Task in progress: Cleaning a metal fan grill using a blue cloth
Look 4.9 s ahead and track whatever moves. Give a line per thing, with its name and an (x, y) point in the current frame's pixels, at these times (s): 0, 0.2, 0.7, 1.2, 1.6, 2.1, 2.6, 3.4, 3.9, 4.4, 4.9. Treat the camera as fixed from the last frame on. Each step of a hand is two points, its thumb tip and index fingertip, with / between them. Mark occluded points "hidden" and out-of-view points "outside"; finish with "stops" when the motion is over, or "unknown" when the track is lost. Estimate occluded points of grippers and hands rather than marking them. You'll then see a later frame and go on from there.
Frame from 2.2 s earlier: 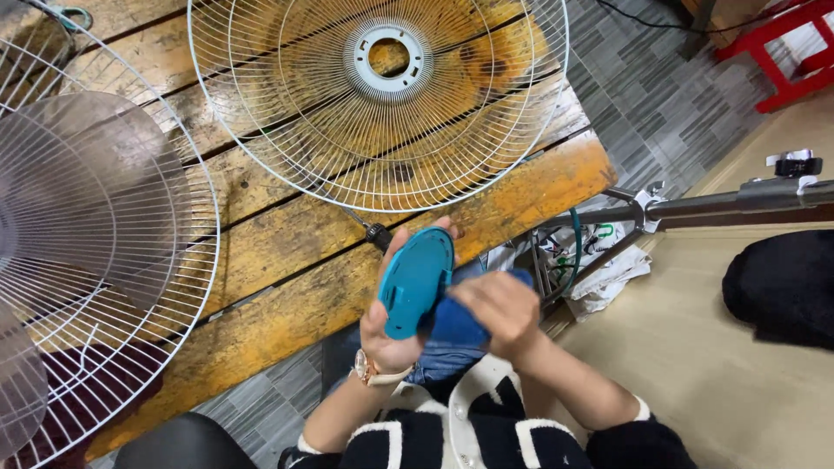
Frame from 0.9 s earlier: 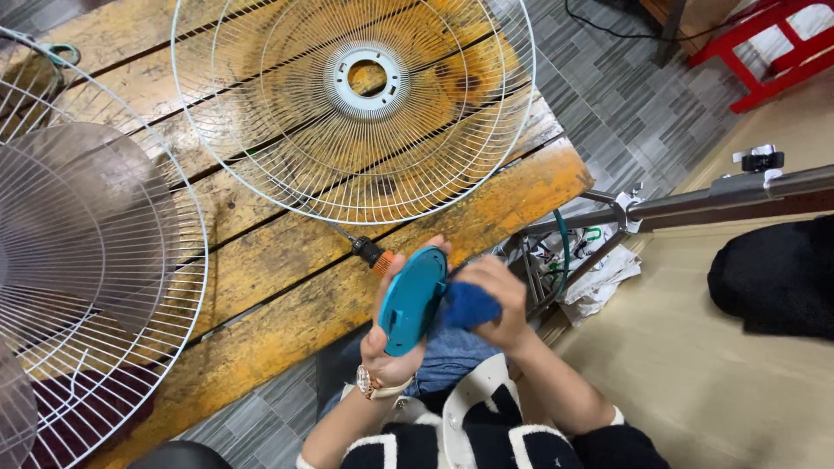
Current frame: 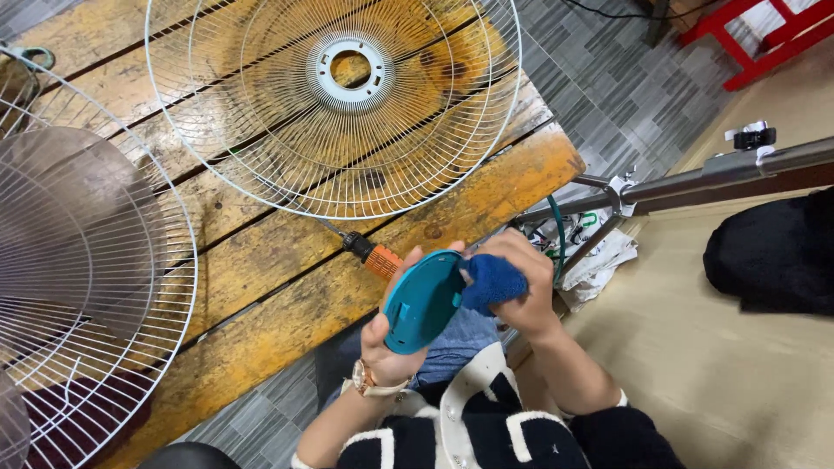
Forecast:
round teal fan cap: (424, 301) (420, 301) (426, 306) (434, 311) (440, 309) (416, 294) (417, 291) (401, 292) (404, 297) (402, 304) (418, 305)
blue cloth: (493, 283) (488, 292) (488, 299) (491, 302) (496, 347) (504, 303) (426, 353) (417, 362) (432, 354) (478, 325) (478, 307)
left hand: (381, 318)/(416, 245) (380, 316)/(415, 252) (393, 324)/(428, 259) (408, 323)/(447, 267) (407, 279)/(452, 251) (360, 282)/(421, 227) (376, 254)/(432, 243) (370, 320)/(386, 243) (371, 325)/(397, 253) (363, 344)/(371, 262) (446, 350)/(445, 329)
right hand: (471, 288)/(470, 267) (461, 287)/(469, 277) (473, 289)/(471, 279) (481, 288)/(478, 276) (509, 348)/(460, 311) (484, 308)/(483, 272) (432, 329)/(407, 324) (402, 347)/(405, 337) (425, 332)/(423, 329) (447, 326)/(457, 309) (447, 305)/(463, 289)

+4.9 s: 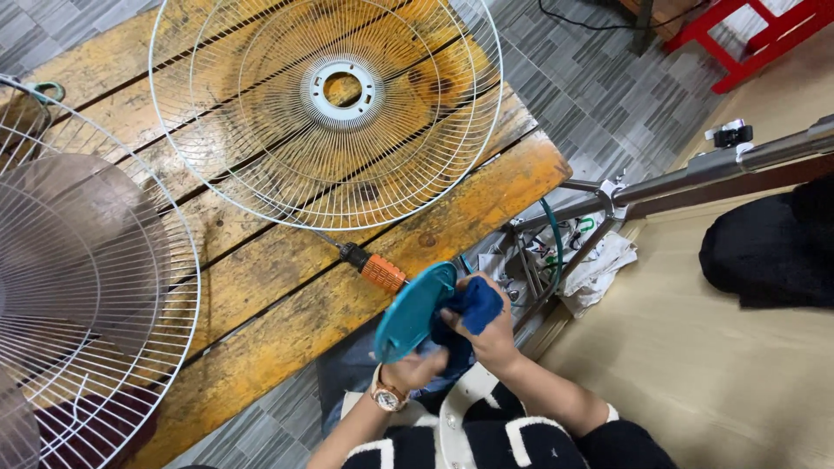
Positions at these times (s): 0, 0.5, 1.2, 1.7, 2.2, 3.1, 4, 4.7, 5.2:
round teal fan cap: (414, 311) (415, 311) (423, 311) (440, 309) (431, 349) (388, 287) (349, 305) (326, 296) (321, 329)
blue cloth: (472, 310) (475, 316) (483, 303) (506, 284) (460, 340) (469, 297) (395, 284) (377, 357) (396, 338)
left hand: (444, 355)/(442, 334) (434, 319)/(440, 316) (437, 315)/(432, 331) (458, 330)/(443, 353) (449, 367)/(418, 364) (361, 305)/(392, 240) (287, 311)/(329, 254) (287, 334)/(301, 251) (289, 379)/(310, 292)
right hand: (442, 309)/(457, 293) (455, 307)/(466, 298) (467, 299)/(472, 278) (479, 271)/(491, 270) (453, 325)/(440, 324) (474, 329)/(449, 271) (372, 269)/(382, 260) (366, 385)/(348, 343) (384, 355)/(376, 308)

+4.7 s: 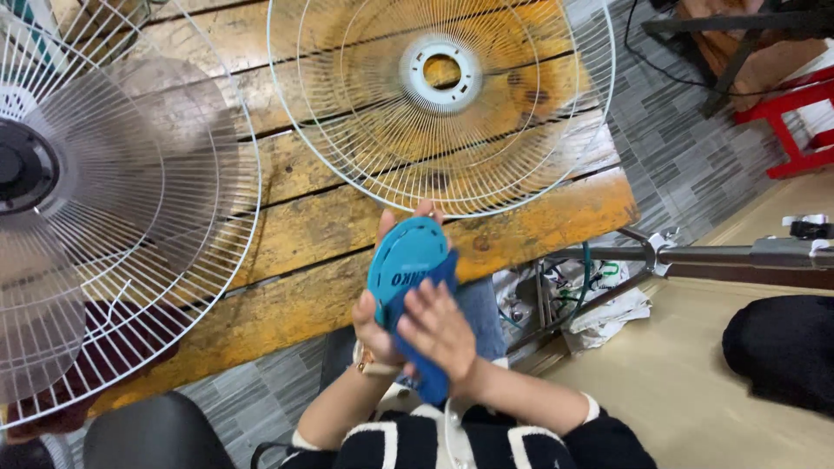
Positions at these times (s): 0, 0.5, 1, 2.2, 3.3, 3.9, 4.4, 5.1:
round teal fan cap: (409, 267) (417, 299) (428, 322) (446, 278) (465, 293) (452, 270) (413, 280) (401, 279)
blue cloth: (425, 339) (448, 326) (459, 295) (563, 252) (489, 264) (502, 234) (451, 234) (449, 250)
left hand: (368, 293)/(391, 215) (374, 339)/(414, 259) (392, 352)/(424, 280) (415, 281)/(424, 245) (457, 313)/(458, 287) (448, 293)/(451, 267) (421, 280)/(424, 279) (395, 278)/(393, 286)
right hand: (406, 363)/(401, 317) (430, 338)/(438, 292) (443, 306)/(442, 258) (630, 257)/(586, 173) (505, 198)/(479, 225) (505, 190)/(488, 210) (441, 216)/(440, 207) (431, 230)/(440, 221)

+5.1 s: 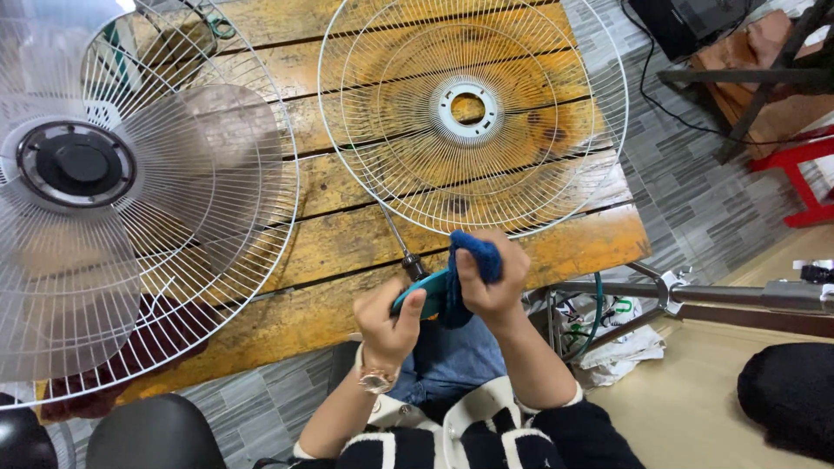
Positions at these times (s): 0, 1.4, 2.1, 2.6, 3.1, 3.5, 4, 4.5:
round teal fan cap: (425, 293) (462, 296) (460, 294) (461, 294) (464, 297) (451, 310) (438, 298) (448, 318)
blue cloth: (470, 270) (500, 301) (501, 298) (502, 297) (507, 296) (507, 287) (466, 294) (556, 293)
right hand: (456, 251)/(464, 242) (511, 277)/(522, 266) (511, 274)/(516, 263) (511, 273)/(519, 262) (513, 264)/(518, 262) (533, 250)/(539, 245) (464, 298)/(467, 247) (592, 260)/(554, 235)

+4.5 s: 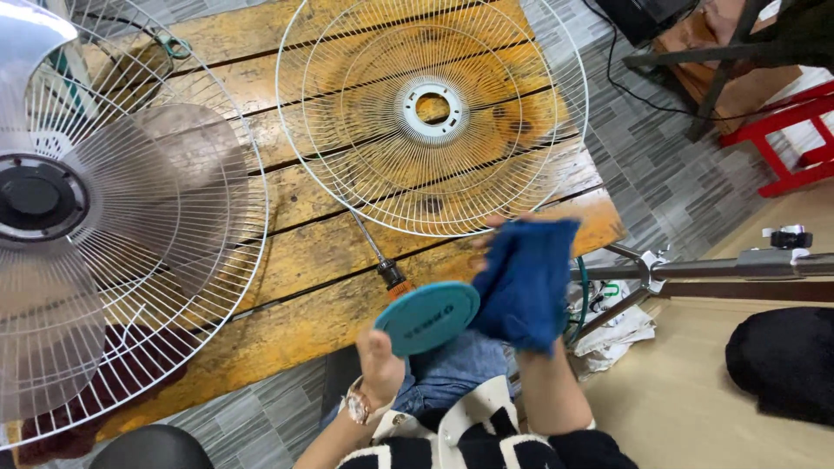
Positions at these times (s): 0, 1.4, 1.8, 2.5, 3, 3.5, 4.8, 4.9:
round teal fan cap: (427, 318) (658, 290) (673, 294) (650, 285) (640, 279) (606, 273) (523, 298) (503, 301)
blue cloth: (526, 281) (649, 327) (661, 329) (643, 323) (635, 316) (602, 313) (539, 326) (528, 325)
white wire front fan grill: (431, 108) (452, 32) (429, 64) (465, 93) stops
orange-handled screwdriver: (392, 278) (392, 278) (392, 278) (392, 278) (394, 276) (296, 222) (294, 99) (294, 99)
left hand: (386, 340)/(403, 329) (256, 99)/(307, 122) (275, 170)/(307, 174) (399, 227)/(426, 219) (430, 294)/(397, 272) (322, 241)/(304, 220) (473, 308)/(481, 261) (482, 321)/(470, 297)
right hand: (558, 245)/(519, 223) (703, 306)/(703, 304) (716, 310)/(717, 301) (694, 299)/(696, 294) (679, 292)/(683, 285) (642, 281)/(651, 275) (566, 297)/(570, 282) (550, 302)/(543, 289)

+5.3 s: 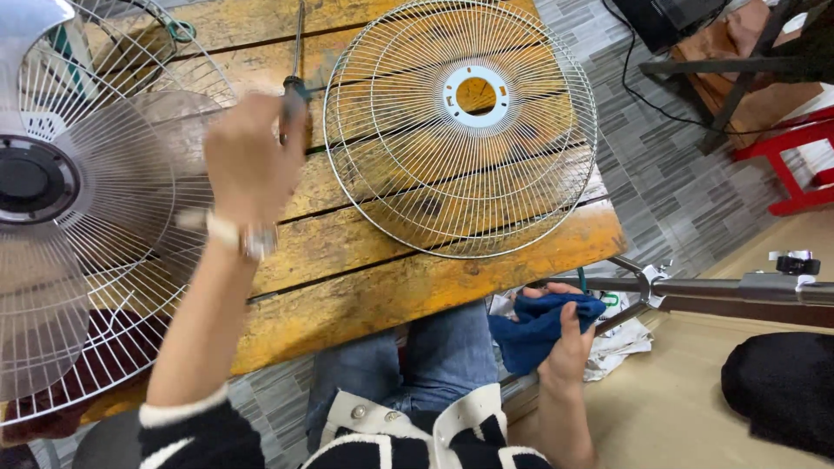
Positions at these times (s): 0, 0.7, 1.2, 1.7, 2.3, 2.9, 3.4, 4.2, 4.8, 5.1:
round teal fan cap: (302, 98) (252, 69) stops
blue cloth: (538, 328) (552, 321) (547, 318) (577, 207) (516, 170) (513, 247) (512, 240) (502, 244) (493, 243) (493, 209)
white wire front fan grill: (474, 99) (474, 99) (476, 100) (468, 138) (468, 139) (468, 139) (468, 138) stops
left hand: (306, 105)/(301, 114) (370, 82)/(352, 51) (477, 140)/(467, 132) (458, 219)/(464, 157) (448, 244)/(457, 151) (447, 245)/(459, 153) (449, 243)/(458, 152) (449, 245)/(457, 153) (443, 251)/(454, 151) (439, 244)/(454, 147)
right hand: (568, 306)/(551, 290) (559, 305)/(575, 289) (547, 300)/(566, 286) (548, 204)/(568, 194) (486, 201)/(474, 177) (492, 258)/(475, 233) (491, 258)/(474, 226) (481, 255)/(469, 220) (471, 257)/(459, 219) (463, 217)/(455, 180)

